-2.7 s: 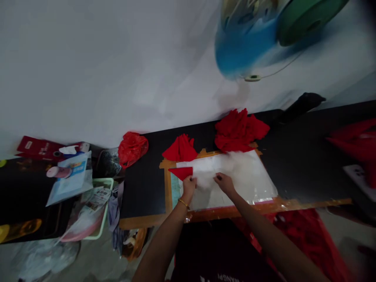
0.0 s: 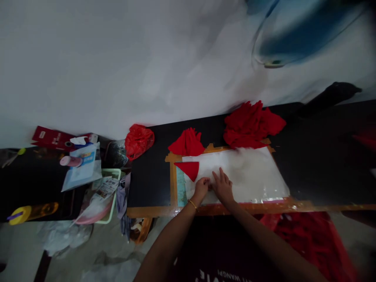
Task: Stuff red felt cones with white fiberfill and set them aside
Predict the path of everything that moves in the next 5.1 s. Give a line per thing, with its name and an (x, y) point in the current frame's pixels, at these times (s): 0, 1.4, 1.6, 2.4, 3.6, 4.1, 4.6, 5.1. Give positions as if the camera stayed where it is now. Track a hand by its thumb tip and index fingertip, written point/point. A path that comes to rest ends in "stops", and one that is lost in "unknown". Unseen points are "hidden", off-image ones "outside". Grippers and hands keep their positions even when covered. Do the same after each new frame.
red felt cone: (190, 168) (187, 172) (180, 169) (181, 159) (178, 163) (183, 165) (190, 168) (197, 172)
wad of white fiberfill: (210, 188) (196, 187) (189, 186) (192, 178) (188, 174) (195, 169) (200, 171) hidden
left hand: (207, 182)/(210, 179) (194, 187)/(195, 184) (172, 176)/(163, 168) (179, 161)/(180, 155) (177, 158)/(180, 156) (180, 157)/(183, 154) unknown
right hand: (214, 183)/(213, 173) (194, 178)/(190, 175) (185, 180)/(180, 176) (189, 174)/(190, 166) (187, 175)/(181, 164) (194, 186)/(184, 177) (198, 184)/(189, 178) (199, 182)/(189, 180)

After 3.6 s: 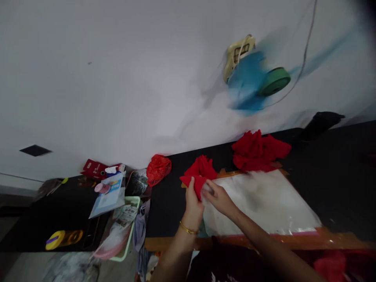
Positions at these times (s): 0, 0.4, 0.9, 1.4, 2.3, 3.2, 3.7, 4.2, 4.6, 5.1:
red felt cone: (196, 183) (201, 184) (206, 187) (212, 191) (215, 198) (211, 195) (218, 199) (220, 199) (213, 194) (206, 191)
wad of white fiberfill: (206, 190) (211, 187) (215, 189) hidden hidden hidden hidden hidden hidden (212, 193)
right hand: (205, 191)/(199, 183) (211, 202)/(202, 194) (215, 201)/(206, 196) (215, 200)/(207, 199) (215, 198)/(205, 196) (218, 205)/(211, 207) (217, 201)/(207, 193) (216, 199)/(207, 190) (220, 199)/(214, 201) (217, 195)/(212, 193)

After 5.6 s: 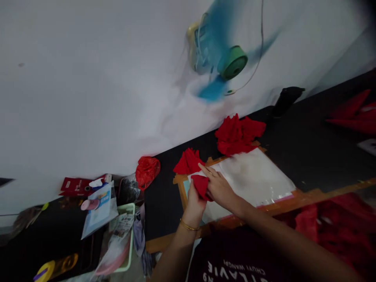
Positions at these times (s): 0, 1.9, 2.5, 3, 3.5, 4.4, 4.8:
red felt cone: (200, 186) (203, 186) (211, 185) (213, 187) (215, 193) (214, 190) (211, 190)
wad of white fiberfill: hidden (204, 183) (211, 183) (213, 187) (215, 192) (214, 189) (211, 190)
left hand: (194, 177)/(201, 177) (203, 181)/(205, 183) (210, 188)/(205, 185) (213, 191)/(209, 192) (213, 193)/(206, 191) (211, 189)/(210, 188) (210, 192)/(209, 188)
right hand: (204, 186)/(203, 186) (214, 187)/(208, 183) (218, 185)/(214, 181) (219, 189)/(215, 183) (222, 190)/(218, 186) (215, 192)/(212, 186) (215, 191)/(212, 190)

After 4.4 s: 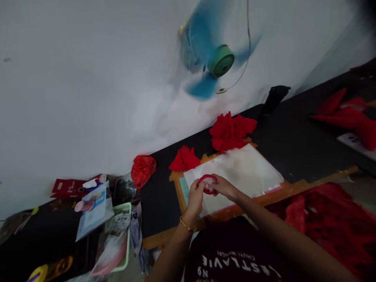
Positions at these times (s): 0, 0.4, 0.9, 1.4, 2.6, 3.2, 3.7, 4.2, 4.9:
red felt cone: (208, 184) (206, 184) (209, 187) (207, 183) (206, 182) (200, 182) (199, 179) (201, 177) (196, 176)
left hand: (206, 182)/(204, 182) (205, 186)/(203, 183) (208, 192)/(203, 180) (201, 182)/(203, 179) (191, 178)/(196, 179) (194, 174)/(195, 170) (191, 169)/(196, 166) (203, 174)/(200, 168) (188, 166)/(194, 168)
right hand: (209, 185)/(207, 180) (209, 185)/(206, 185) (213, 187)/(213, 186) (212, 183)/(210, 175) (212, 181)/(206, 177) (205, 184)/(201, 186) (208, 179)/(204, 176) stops

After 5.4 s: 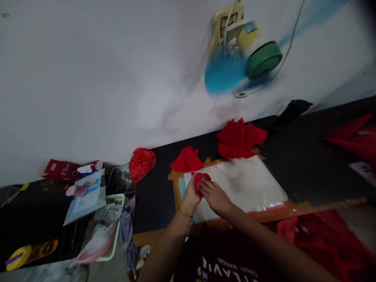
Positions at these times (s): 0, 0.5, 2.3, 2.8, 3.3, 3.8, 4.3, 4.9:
wad of white fiberfill: hidden hidden hidden hidden hidden (232, 183) (227, 183) (214, 191)
right hand: (204, 193)/(196, 189) (221, 178)/(218, 175) (221, 249)/(210, 226) (208, 209)/(201, 206) (245, 197)/(241, 190) (236, 184)/(237, 185) (231, 186)/(226, 181) (217, 194)/(214, 192)

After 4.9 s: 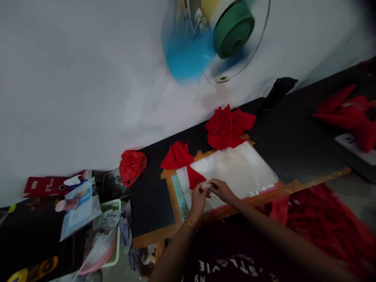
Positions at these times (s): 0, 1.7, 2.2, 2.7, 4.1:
red felt cone: (194, 178) (204, 185) (192, 187) (189, 187) (193, 186)
wad of white fiberfill: (206, 186) (206, 187) (199, 190) (196, 189) hidden
left hand: (207, 188)/(207, 185) (201, 183)/(204, 182) (198, 201)/(200, 201) (193, 195)/(193, 189) (190, 178)/(176, 169)
right hand: (210, 188)/(207, 186) (206, 187)/(205, 187) (202, 190)/(199, 189) (198, 190)/(196, 189) (190, 190)/(180, 181)

